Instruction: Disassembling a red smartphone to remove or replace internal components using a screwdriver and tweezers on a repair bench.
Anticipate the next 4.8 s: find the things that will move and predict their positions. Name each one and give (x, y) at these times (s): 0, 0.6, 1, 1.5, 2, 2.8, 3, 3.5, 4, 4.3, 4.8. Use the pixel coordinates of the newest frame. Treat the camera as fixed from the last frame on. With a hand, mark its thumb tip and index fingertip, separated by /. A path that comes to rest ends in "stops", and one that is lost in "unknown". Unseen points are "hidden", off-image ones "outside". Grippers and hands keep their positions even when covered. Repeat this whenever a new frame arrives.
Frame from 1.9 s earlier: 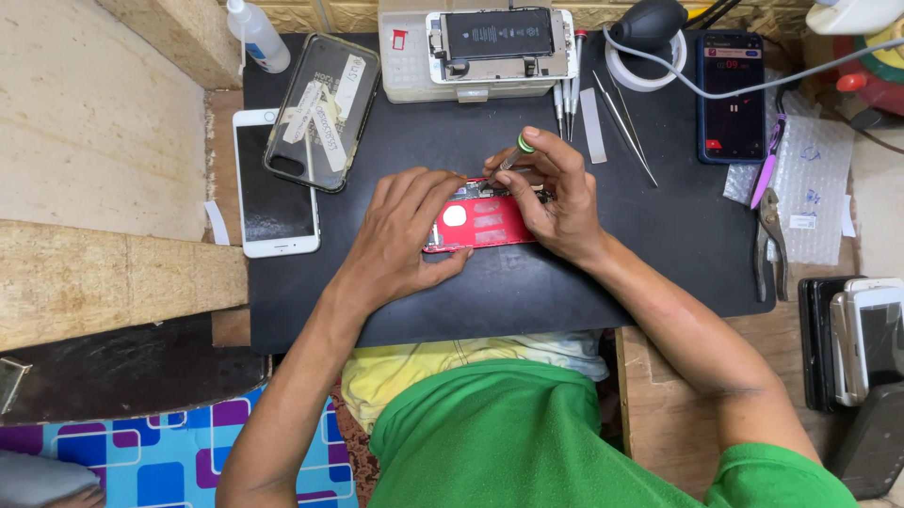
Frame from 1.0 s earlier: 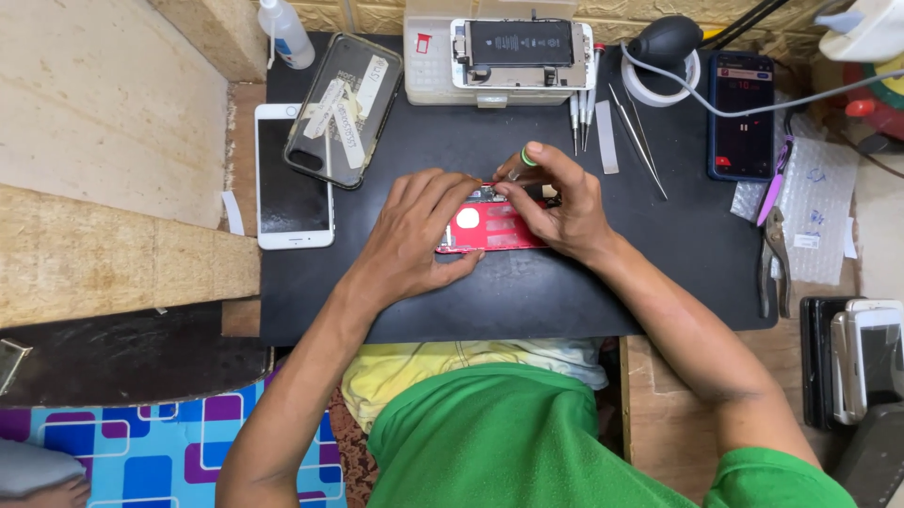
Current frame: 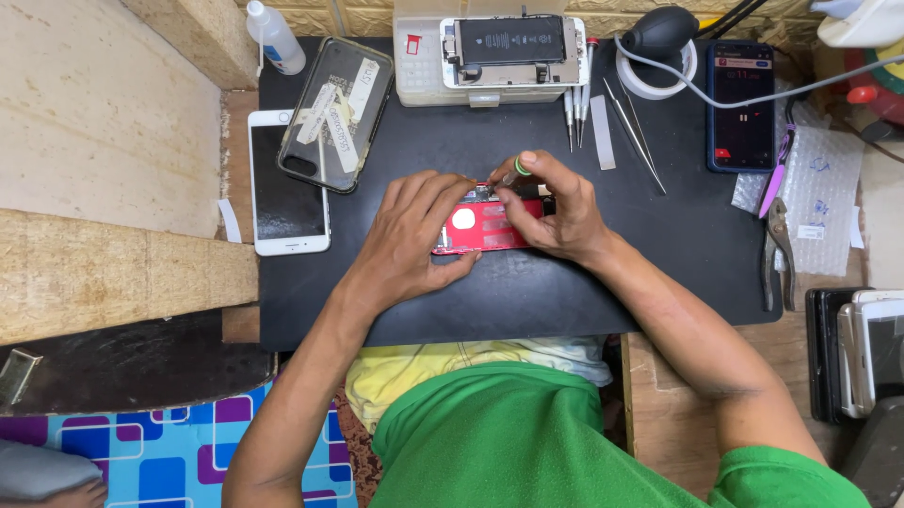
green-capped screwdriver: (513, 175) (517, 165) (521, 162) (522, 160) (538, 147) (519, 166) (522, 161) (540, 145) (567, 131) (579, 121) (576, 122)
left hand: (472, 253)/(474, 186) (472, 254)/(475, 185) (473, 254)/(476, 185) (475, 256)/(477, 186) (478, 225)/(480, 176) (470, 174)/(480, 155) (471, 177)/(480, 158) (481, 194)/(485, 173) (485, 178)/(484, 179) (479, 149)/(476, 146) (485, 130)/(486, 130)
right hand: (497, 193)/(517, 155) (512, 182)/(534, 133) (507, 185)/(537, 132) (507, 184)/(537, 130) (514, 174)/(572, 107) (501, 190)/(533, 136) (507, 185)/(542, 128) (517, 171)/(577, 105) (537, 150)/(619, 92) (546, 138)/(627, 83) (543, 142)/(618, 86)

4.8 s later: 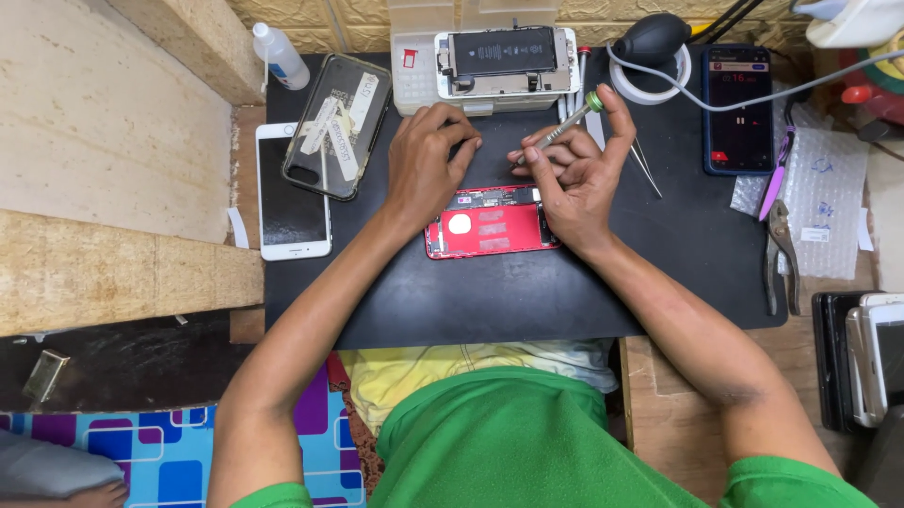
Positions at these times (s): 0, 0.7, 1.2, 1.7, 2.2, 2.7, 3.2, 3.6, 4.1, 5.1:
green-capped screwdriver: (561, 128) (562, 124) (491, 177) (462, 155) (457, 159) (444, 162) (442, 169) (446, 166) (449, 161) (512, 108)
left hand: (478, 138)/(478, 138) (474, 140)/(482, 133) (453, 151)/(456, 149) (436, 170)/(439, 161) (429, 161)/(436, 157) (428, 158)/(434, 156) (428, 160)/(434, 158) (429, 161)/(435, 159) (429, 160)/(434, 158) (446, 163)/(462, 153)
right hand: (531, 148)/(599, 93) (529, 149)/(599, 91) (480, 200)/(504, 159) (453, 174)/(475, 122) (446, 178)/(464, 128) (445, 184)/(448, 140) (438, 192)/(442, 147) (444, 186)/(447, 143) (450, 181)/(454, 135) (484, 131)/(546, 68)

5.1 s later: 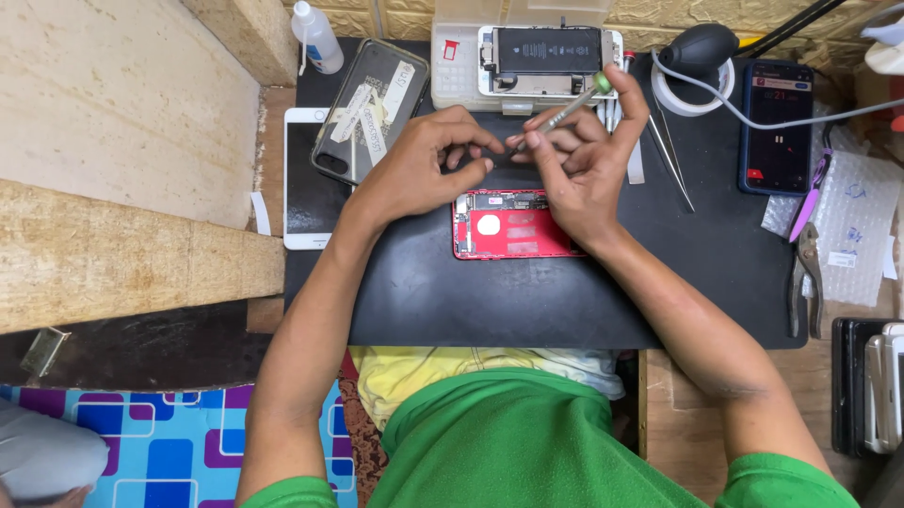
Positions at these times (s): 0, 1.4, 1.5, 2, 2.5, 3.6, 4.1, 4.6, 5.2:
green-capped screwdriver: (565, 111) (601, 92) (602, 93) (497, 184) (508, 173) (497, 180) (475, 195) stops
left hand: (488, 163)/(506, 154) (504, 141)/(516, 130) (501, 137)/(512, 126) (481, 149)/(477, 144) (466, 213)/(469, 177) (456, 217)/(464, 179) stops
right hand: (532, 133)/(608, 73) (565, 106)/(652, 54) (565, 107)/(652, 56) (484, 205)/(514, 161) (495, 193)/(526, 143) (486, 197)/(513, 147) (472, 211)/(482, 171) (469, 212)/(479, 176) (476, 208)/(483, 173)

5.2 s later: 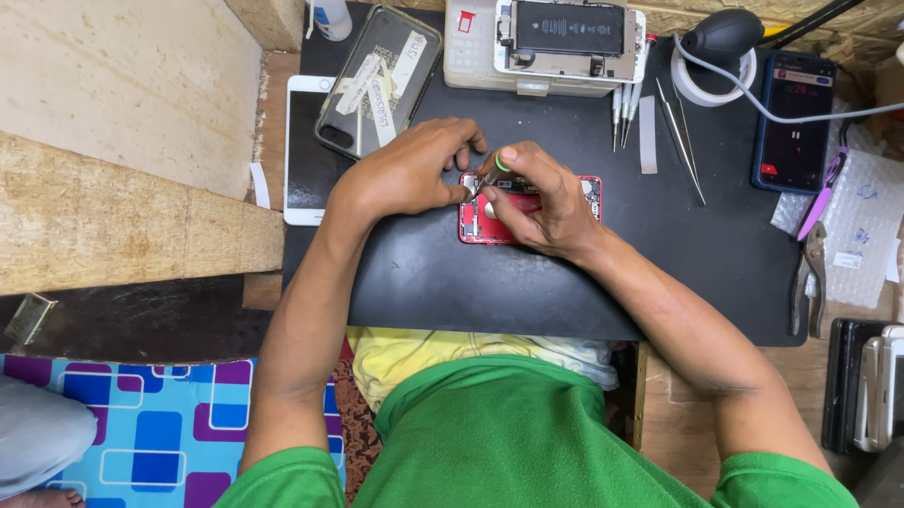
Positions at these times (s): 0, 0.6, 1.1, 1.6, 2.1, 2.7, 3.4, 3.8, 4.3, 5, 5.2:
green-capped screwdriver: (492, 174) (495, 174) (520, 149) (511, 152) (520, 147) (516, 149) (534, 131) (692, 94) (663, 79) (653, 93) (653, 93)
metal tweezers: (682, 144) (682, 144) (682, 144) (682, 144) (682, 144) (682, 144) (682, 144) (682, 144) (683, 135) (685, 125) (579, 200)
right hand: (489, 190)/(499, 153) (484, 195)/(505, 151) (503, 174)/(552, 109) (495, 180)/(537, 115) (502, 174)/(552, 105) (500, 176)/(546, 109) (508, 161)/(564, 90) (668, 133)/(706, 89) (648, 110)/(672, 102) (697, 162)/(704, 153) (602, 213)/(594, 196)

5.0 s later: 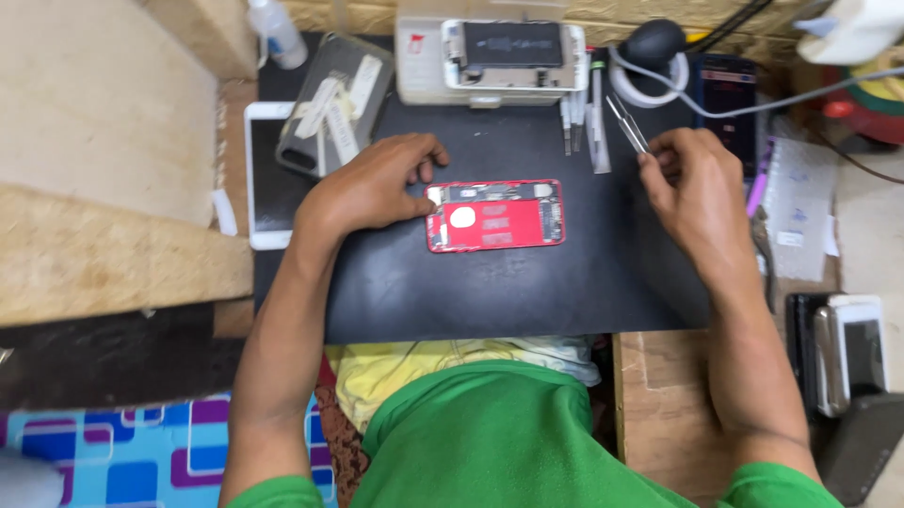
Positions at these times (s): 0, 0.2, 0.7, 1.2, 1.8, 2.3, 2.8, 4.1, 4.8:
metal tweezers: (629, 127) (538, 204) (489, 214) (483, 210) (481, 211) (494, 189) (506, 137) (635, 123) (631, 123)
right hand: (645, 160)/(650, 152) (562, 215)/(553, 199) (504, 219)/(500, 210) (497, 214)/(496, 209) (497, 211)/(496, 213) (517, 191)/(512, 188) (525, 139)/(526, 138) (634, 135)/(634, 123) (577, 169)/(581, 155)

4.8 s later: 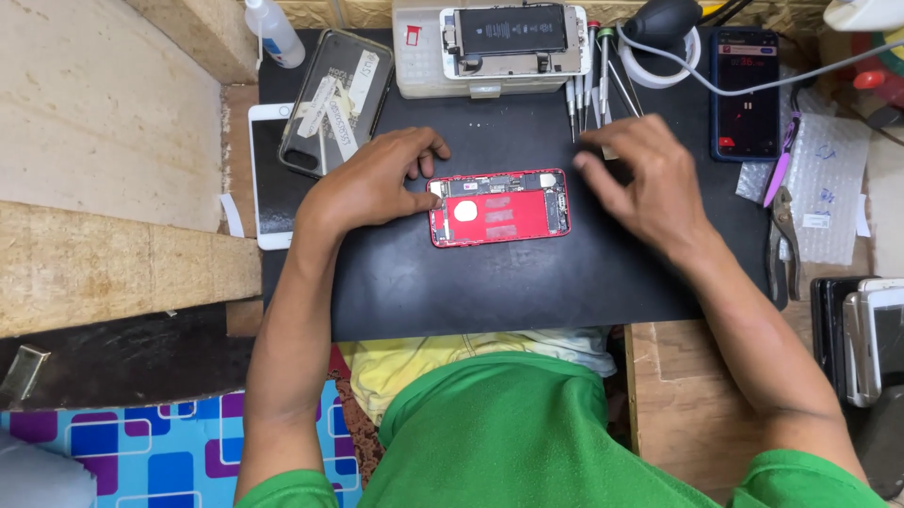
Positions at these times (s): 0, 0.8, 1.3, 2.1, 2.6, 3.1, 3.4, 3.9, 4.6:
opened red smartphone: (497, 207) (495, 209) (496, 209) (418, 233) (417, 213) (441, 206) (440, 176) (435, 174) (433, 170)
left hand: (430, 205)/(442, 158) (433, 209)/(444, 172) (440, 256)/(442, 170) (426, 314)/(362, 269) (433, 287)/(381, 262) (470, 288)/(426, 243) (456, 252)/(431, 217) stops
right hand: (579, 157)/(583, 143) (506, 242)/(506, 180) (527, 242)/(526, 177) (452, 227)/(445, 178) (467, 222)/(465, 198) (485, 264)/(478, 209) (489, 229)/(482, 187) (465, 232)/(471, 227) (464, 233)/(473, 228)

